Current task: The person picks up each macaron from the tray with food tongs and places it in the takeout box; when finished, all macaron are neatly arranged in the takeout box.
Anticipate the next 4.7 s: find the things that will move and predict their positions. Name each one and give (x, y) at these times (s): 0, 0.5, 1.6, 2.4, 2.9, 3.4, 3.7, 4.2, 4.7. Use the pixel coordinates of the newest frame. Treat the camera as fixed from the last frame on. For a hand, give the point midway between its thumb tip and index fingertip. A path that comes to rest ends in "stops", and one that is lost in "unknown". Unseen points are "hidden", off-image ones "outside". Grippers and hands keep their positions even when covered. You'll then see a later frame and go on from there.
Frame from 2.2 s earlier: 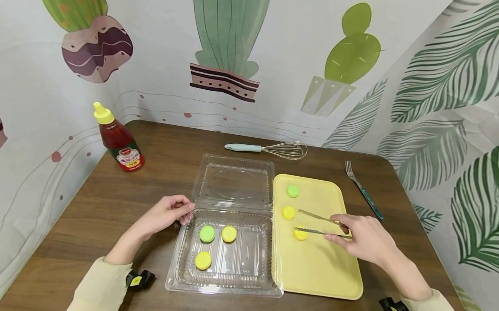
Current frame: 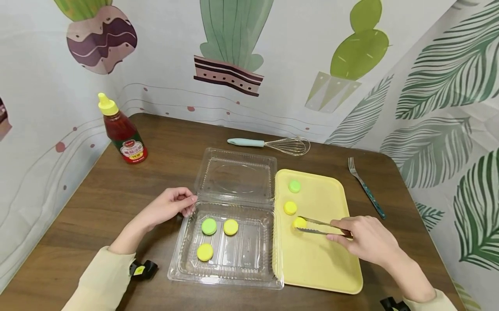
metal food tongs: (322, 228) (316, 222) (276, 232) (254, 241) (251, 245) (251, 245) (251, 246) (255, 242) (271, 227)
yellow macaron: (299, 224) (293, 218) (249, 234) (231, 248) (228, 252) stops
right hand: (332, 238) (325, 229) (281, 236) (259, 243) (256, 247) (256, 248) (255, 247) (259, 244) (275, 230)

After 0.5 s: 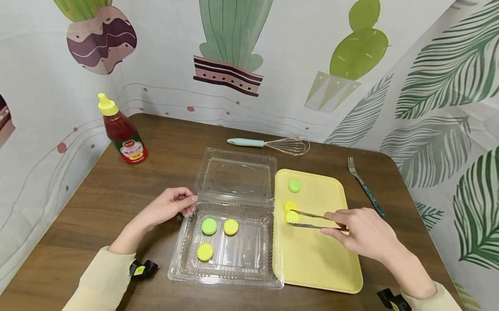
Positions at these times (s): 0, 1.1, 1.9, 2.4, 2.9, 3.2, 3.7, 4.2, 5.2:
metal food tongs: (316, 221) (276, 232) (254, 241) (251, 244) (251, 245) (251, 246) (255, 242) (270, 226) (307, 202)
yellow macaron: (292, 218) (249, 234) (231, 248) (228, 252) stops
right hand: (325, 228) (281, 236) (259, 243) (256, 247) (256, 247) (255, 247) (259, 244) (275, 230) (316, 211)

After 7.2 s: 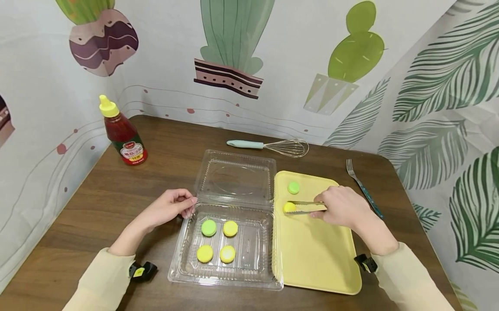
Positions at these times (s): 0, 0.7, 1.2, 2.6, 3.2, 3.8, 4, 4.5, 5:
metal food tongs: (309, 207) (309, 207) (312, 202) (275, 223) (270, 227) (270, 227) (270, 227) (271, 227) (276, 221)
yellow macaron: (289, 208) (290, 208) (291, 202) (253, 225) (252, 230) stops
right hand: (317, 216) (320, 215) (323, 212) (286, 231) (282, 234) (282, 235) (282, 235) (280, 233) (283, 228)

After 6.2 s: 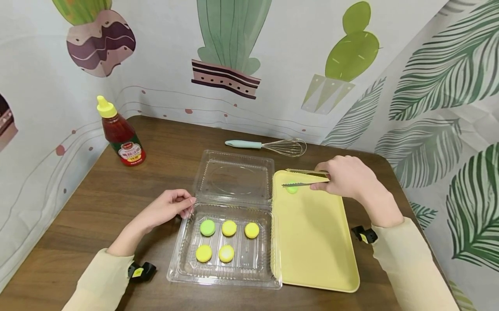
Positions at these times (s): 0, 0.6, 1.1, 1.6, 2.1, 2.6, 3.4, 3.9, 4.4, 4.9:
metal food tongs: (310, 178) (307, 183) (308, 184) (308, 185) (309, 184) (311, 179) (294, 194) (277, 221) (270, 236) (269, 245)
green macaron: (292, 187) (292, 187) (292, 186) (292, 186) (292, 185) (291, 179) (269, 197) (253, 226) (249, 243) (250, 252)
right hand: (314, 183) (312, 186) (315, 188) (315, 188) (315, 189) (317, 186) (307, 203) (286, 226) (281, 241) (283, 250)

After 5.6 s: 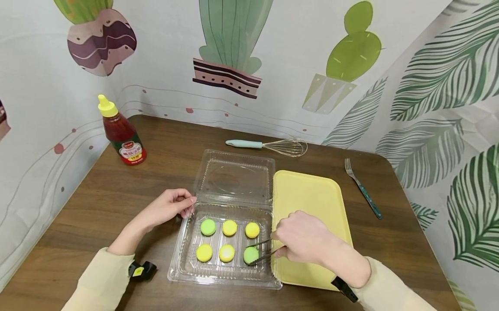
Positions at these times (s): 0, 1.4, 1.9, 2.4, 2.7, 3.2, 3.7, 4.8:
metal food tongs: (270, 247) (288, 221) (306, 199) (347, 188) (364, 194) (370, 214) (371, 222) (371, 225)
left hand: (195, 205) (195, 205) (194, 205) (195, 205) (195, 205) (195, 205) (195, 205) (193, 181)
right hand: (281, 254) (288, 226) (312, 205) (348, 195) (366, 201) (375, 219) (374, 226) (365, 205)

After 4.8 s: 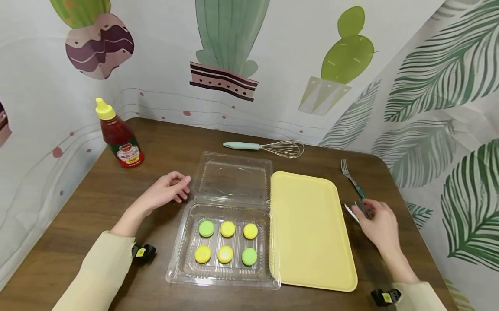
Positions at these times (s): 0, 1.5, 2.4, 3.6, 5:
clear plastic hinged takeout box: (228, 220) (230, 214) (230, 212) (227, 236) (227, 237)
left hand: (190, 183) (194, 174) (187, 165) (182, 231) (184, 248)
right hand: (360, 205) (277, 179) (289, 175) (281, 248) (277, 260)

